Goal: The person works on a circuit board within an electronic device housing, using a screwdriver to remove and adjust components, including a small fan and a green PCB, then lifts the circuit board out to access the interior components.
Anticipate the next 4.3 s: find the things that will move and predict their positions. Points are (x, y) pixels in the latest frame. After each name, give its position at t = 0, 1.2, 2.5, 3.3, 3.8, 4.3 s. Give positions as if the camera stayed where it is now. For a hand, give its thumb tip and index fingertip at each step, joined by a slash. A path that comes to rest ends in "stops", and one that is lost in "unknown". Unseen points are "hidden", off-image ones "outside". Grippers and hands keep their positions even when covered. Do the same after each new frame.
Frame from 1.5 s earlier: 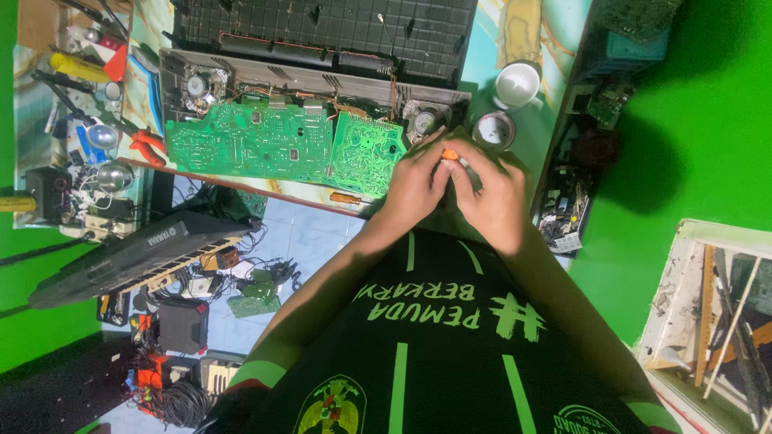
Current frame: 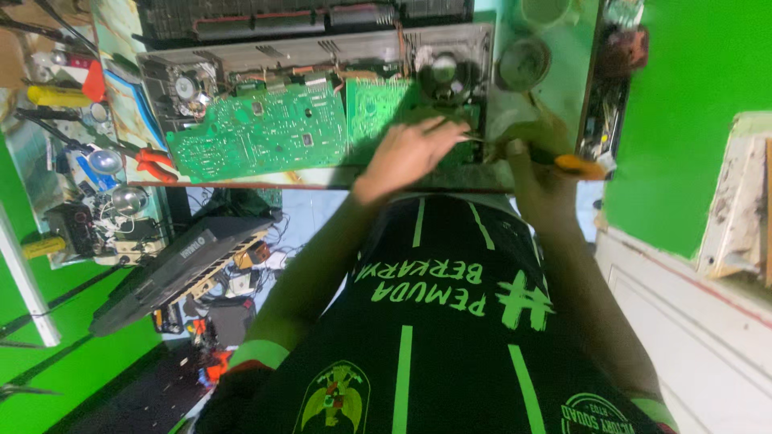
long screwdriver with orange and black handle: (531, 153) (571, 172) (595, 172) (595, 168) (603, 168) (617, 169)
left hand: (452, 135)/(467, 123) (482, 144)/(481, 132) (492, 129)/(496, 117) (495, 126)/(497, 119) (483, 114)/(486, 112) (479, 110)/(490, 99)
right hand: (513, 142)/(508, 139) (527, 151)/(525, 142) (537, 152)/(533, 142) (540, 149)/(536, 141) (544, 145)/(537, 136) (551, 144)/(546, 134)

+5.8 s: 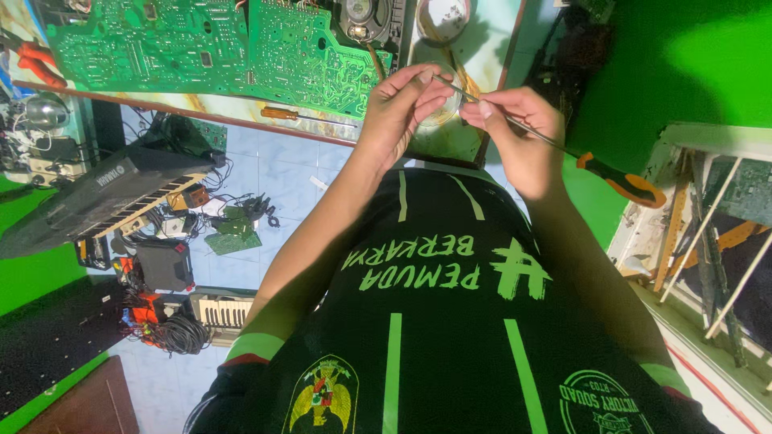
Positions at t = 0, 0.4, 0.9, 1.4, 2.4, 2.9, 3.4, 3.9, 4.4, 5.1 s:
long screwdriver with orange and black handle: (552, 143) (547, 138) (546, 143) (507, 137) (473, 136) (474, 133) (466, 127) (434, 112) (417, 126) (427, 95)
left hand: (424, 76)/(437, 67) (417, 75)/(427, 64) (402, 66)/(407, 49) (393, 71)/(398, 41) (402, 93)/(405, 47) (404, 92)/(405, 48) (403, 93)/(405, 47) (406, 91)/(416, 29) (416, 109)/(424, 94) (422, 117)/(435, 70)
right hand: (485, 106)/(482, 100) (474, 109)/(475, 98) (472, 107)/(473, 99) (451, 101)/(454, 97) (425, 96)/(431, 87) (424, 92)/(430, 85) (421, 87)/(426, 83) (413, 95)/(413, 78) (407, 111)/(410, 98) (413, 108)/(440, 69)

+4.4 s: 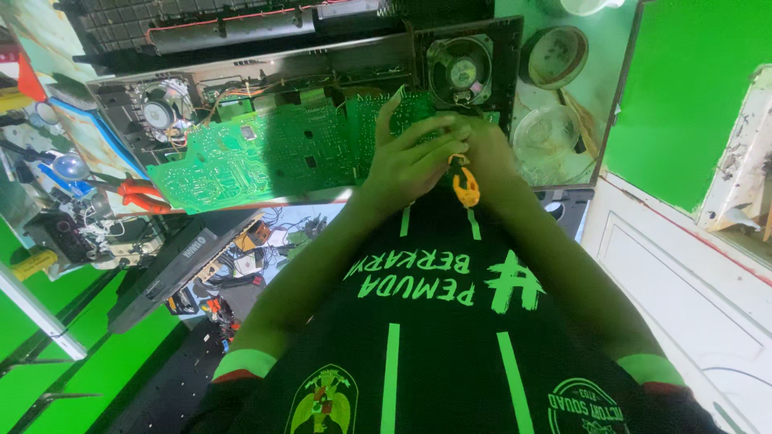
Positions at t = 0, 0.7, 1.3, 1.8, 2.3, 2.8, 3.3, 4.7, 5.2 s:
long screwdriver with orange and black handle: (460, 166) (464, 157) (444, 167) (458, 157) (463, 143) (467, 128) (463, 118) (458, 128) (450, 131)
left hand: (456, 157)/(461, 145) (463, 165)/(467, 125) (466, 165)/(469, 132) (451, 145)/(465, 120) (457, 139)/(468, 109) (461, 128)/(478, 102) (458, 118)/(457, 97) (450, 126)/(462, 108) (450, 125)/(457, 105)
right hand: (447, 148)/(447, 136) (454, 180)/(473, 147) (441, 177)/(449, 146) (452, 166)/(460, 136) (473, 156)/(452, 137) (460, 144)/(465, 114) (453, 128)/(461, 101) (460, 142)/(456, 104) (448, 152)/(453, 105)

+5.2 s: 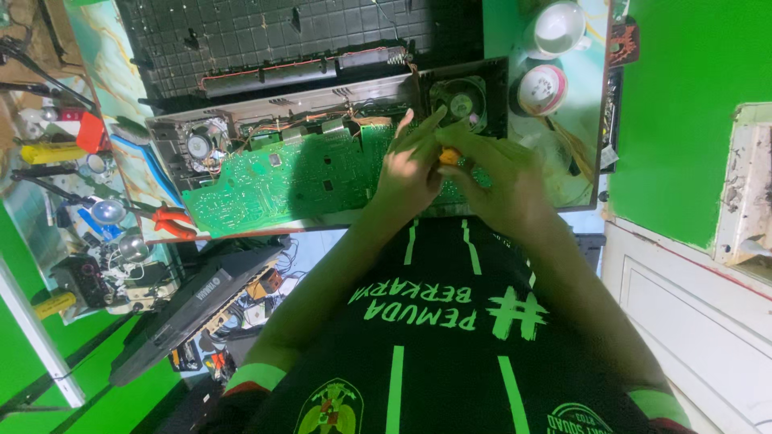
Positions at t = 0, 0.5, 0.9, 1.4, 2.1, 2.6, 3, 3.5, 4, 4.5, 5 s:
long screwdriver with orange and black handle: (449, 157) (448, 154) (444, 161) (430, 166) (516, 203) (613, 128) (637, 75) (611, 49) (594, 57) (573, 96) (573, 96)
left hand: (449, 155)/(455, 137) (451, 151)/(463, 124) (442, 161)/(454, 137) (438, 165)/(437, 152) (470, 168)/(484, 150) (569, 135)/(563, 86) (586, 115)/(599, 70) (569, 94)/(575, 71) (562, 94)/(563, 82) (515, 103)/(516, 85) (377, 149)/(382, 167)
right hand: (446, 171)/(448, 129) (447, 158)/(445, 139) (449, 171)/(442, 146) (438, 173)/(436, 150) (535, 199)/(537, 155) (559, 177)/(564, 150) (582, 112)/(581, 88) (567, 93)/(567, 78) (562, 93)/(563, 68) (531, 96)/(553, 67) (507, 108)/(508, 98)

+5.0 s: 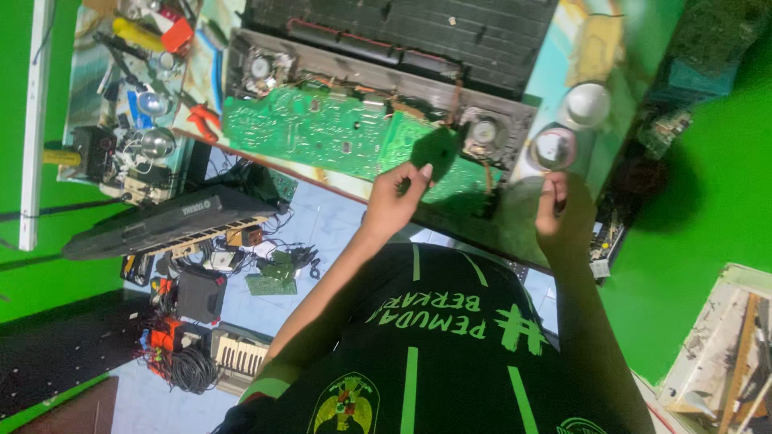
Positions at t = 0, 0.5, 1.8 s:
large green circuit board: (304, 130) (304, 130) (387, 177)
small green circuit board: (434, 159) (434, 159) (534, 228)
left hand: (429, 170)/(424, 187) (335, 186)/(339, 194) (331, 185)/(342, 191)
right hand: (547, 186)/(551, 178) (442, 209)/(449, 204) (445, 220)/(435, 224)

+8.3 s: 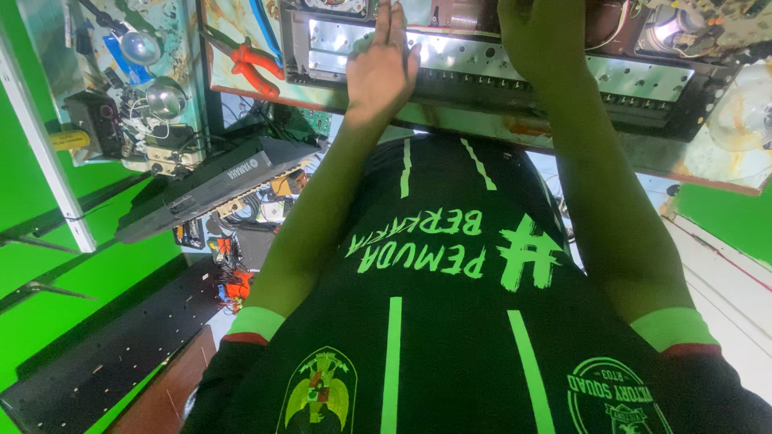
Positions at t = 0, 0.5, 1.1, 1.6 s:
large green circuit board: hidden hidden outside (486, 55)
small green circuit board: (718, 27) (726, 18) (705, 60) (694, 93)
left hand: (413, 48)/(391, 4) (391, 26)/(381, 8) (384, 19)/outside (410, 100)/(419, 68)

